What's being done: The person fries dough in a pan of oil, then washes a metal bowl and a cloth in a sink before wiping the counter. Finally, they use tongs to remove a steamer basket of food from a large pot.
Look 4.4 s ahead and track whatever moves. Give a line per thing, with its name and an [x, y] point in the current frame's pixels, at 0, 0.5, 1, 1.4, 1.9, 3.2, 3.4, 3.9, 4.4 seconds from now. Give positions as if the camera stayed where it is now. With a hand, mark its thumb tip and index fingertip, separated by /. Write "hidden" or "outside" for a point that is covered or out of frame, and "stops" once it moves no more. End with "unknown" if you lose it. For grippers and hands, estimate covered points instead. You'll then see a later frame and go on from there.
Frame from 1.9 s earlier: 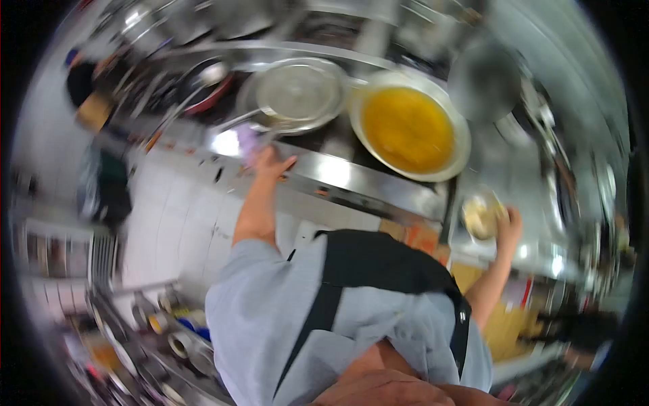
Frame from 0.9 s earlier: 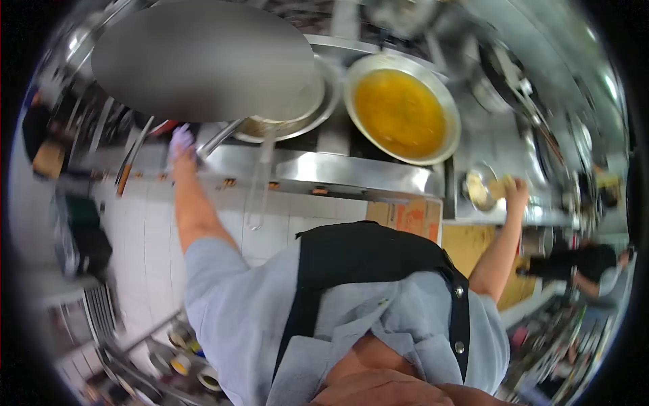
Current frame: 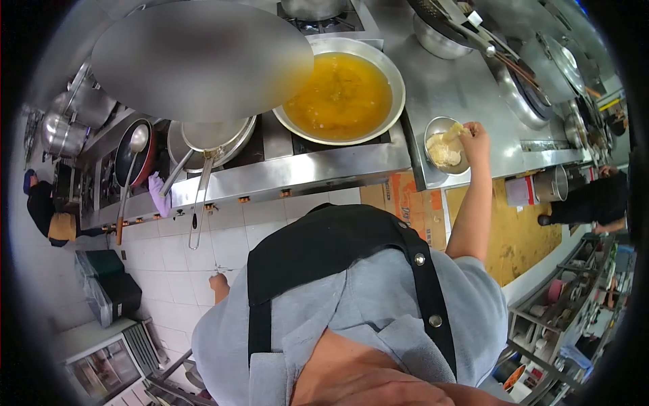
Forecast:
pale dough piece: [454, 134] [457, 135] [457, 139] [455, 118] [334, 74] [306, 88] stops
left hand: [219, 274]/[212, 273] [224, 254]/[217, 250] [229, 255]/[223, 251] [234, 260]/[229, 258] [247, 290]/[244, 289] [268, 315]/[263, 316] stops
right hand: [463, 133]/[466, 128] [467, 134]/[470, 128] [467, 137]/[468, 130] [465, 112]/[463, 103] [343, 62]/[340, 57] [309, 81]/[307, 76] stops

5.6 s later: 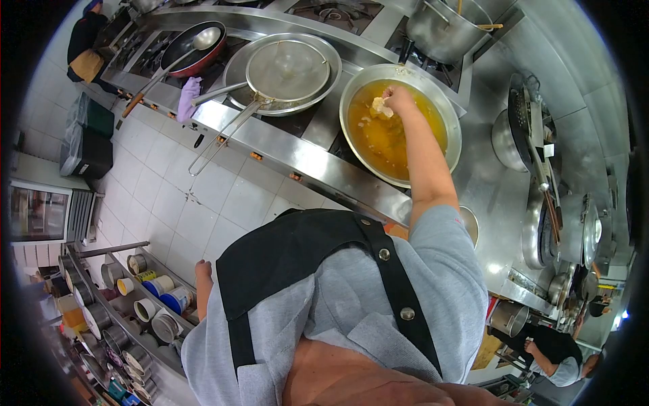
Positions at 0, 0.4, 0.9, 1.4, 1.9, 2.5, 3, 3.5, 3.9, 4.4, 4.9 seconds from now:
pale dough piece: hidden hidden hidden hidden hidden hidden [452, 235] [448, 232] [449, 233] [456, 235] [467, 216]
left hand: [209, 264]/[204, 259] [209, 264]/[203, 259] [208, 262]/[203, 259] [207, 261]/[202, 258] [208, 259]/[201, 256] [208, 239]/[204, 235] [228, 188]/[226, 180] [227, 193]/[225, 185] [223, 196]/[220, 189] [229, 190]/[226, 184] [224, 197]/[220, 192]
right hand: [387, 102]/[386, 98] [386, 102]/[388, 94] [387, 101]/[393, 88] [388, 100]/[392, 88] [387, 101]/[393, 88] [445, 85]/[451, 77] [470, 227]/[472, 223] [451, 245]/[466, 235] [451, 244]/[460, 235] [467, 248]/[474, 242] [475, 228]/[482, 222]

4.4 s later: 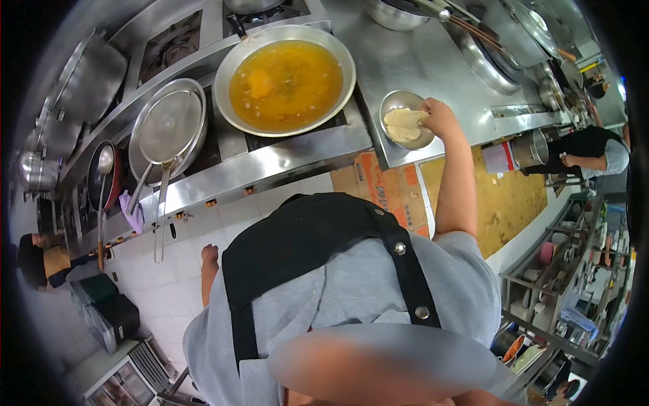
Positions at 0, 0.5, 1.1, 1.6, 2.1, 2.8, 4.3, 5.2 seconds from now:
pale dough piece: [405, 121] [397, 98] [271, 94] [266, 109] [270, 104] stops
pale dough piece: hidden [394, 125] [394, 125] [394, 125] [394, 125] [396, 121] [398, 116] [323, 87]
left hand: [217, 245]/[212, 244] [218, 253]/[213, 252] [236, 290]/[231, 290] [240, 297]/[235, 297] [225, 277]/[220, 276] [216, 250]/[216, 250] [220, 255]/[215, 254] [224, 270]/[218, 269]
right hand: [423, 123]/[425, 112] [411, 101]/[414, 90] [279, 90]/[276, 82] [269, 101]/[265, 101] [359, 68]/[359, 63] [407, 126]/[406, 109] [412, 121]/[407, 110] [337, 82]/[328, 76]

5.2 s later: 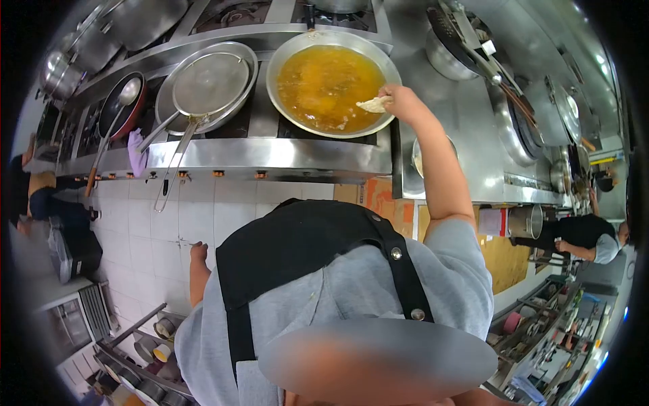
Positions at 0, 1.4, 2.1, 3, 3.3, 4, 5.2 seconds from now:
pale dough piece: [374, 105] [343, 111] [343, 111] [343, 111] [343, 111] [343, 111] hidden
pale dough piece: [419, 163] [424, 164] [434, 157] [404, 98] [363, 95] [360, 97] hidden
left hand: [206, 243]/[200, 240] [207, 220]/[203, 218] [210, 225]/[208, 228] [207, 227]/[201, 223] [205, 246]/[199, 242] [199, 223]/[195, 214] [215, 290]/[213, 287]
right hand: [389, 105]/[383, 96] [435, 171]/[435, 158] [442, 163]/[442, 149] [415, 98]/[408, 80] [373, 90]/[365, 77] [384, 145]/[382, 146] [408, 183]/[403, 184]

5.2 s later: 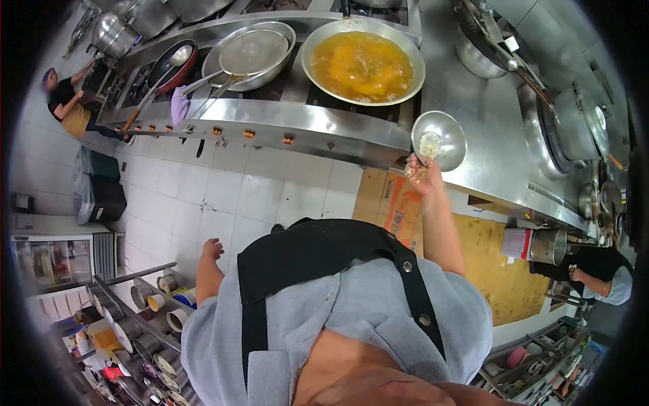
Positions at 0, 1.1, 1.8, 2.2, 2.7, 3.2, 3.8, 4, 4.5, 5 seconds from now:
purple cloth: [180, 106] [180, 106] [179, 99] [148, 111] [129, 115] [118, 113] [102, 119] [100, 120] [106, 100] [114, 78]
small metal bowl: [438, 141] [216, 157] [184, 140] [150, 143] [132, 137] [122, 125] [101, 116] [99, 104] [105, 91] [103, 88]
left hand: [221, 242]/[220, 240] [167, 142]/[158, 129] [187, 108]/[185, 96] [150, 121]/[151, 111] [129, 121]/[132, 113] [118, 118]/[120, 112] [102, 122]/[104, 116] [101, 121]/[101, 117] [105, 99]/[106, 95] [113, 81]/[116, 76]
right hand: [422, 155]/[416, 155] [238, 177]/[239, 182] [201, 156]/[202, 162] [164, 161]/[164, 167] [145, 147]/[146, 152] [132, 134]/[132, 141] [108, 127]/[109, 130] [105, 113]/[107, 116] [110, 101]/[111, 105] [106, 99]/[107, 102]

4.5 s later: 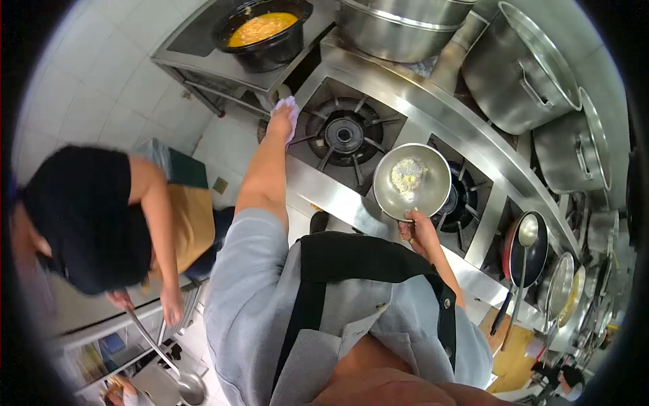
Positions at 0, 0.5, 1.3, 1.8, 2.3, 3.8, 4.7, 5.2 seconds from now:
purple cloth: [287, 116] [319, 75] [295, 154] [297, 173] stops
small metal bowl: [412, 182] [407, 169] [360, 129] [249, 103] [172, 56] [240, 14] [240, 17] [243, 21]
left hand: [292, 115]/[293, 106] [322, 84]/[330, 78] [290, 179]/[301, 165] [233, 159]/[241, 150] [190, 89]/[195, 89] outside [233, 17]/[243, 9] [234, 15]/[242, 11]
right hand: [408, 211]/[402, 217] [398, 198]/[394, 203] [357, 163]/[353, 170] [252, 130]/[252, 139] [172, 75]/[172, 80] [234, 23]/[230, 26] [240, 18]/[244, 20] [253, 14]/[251, 16]

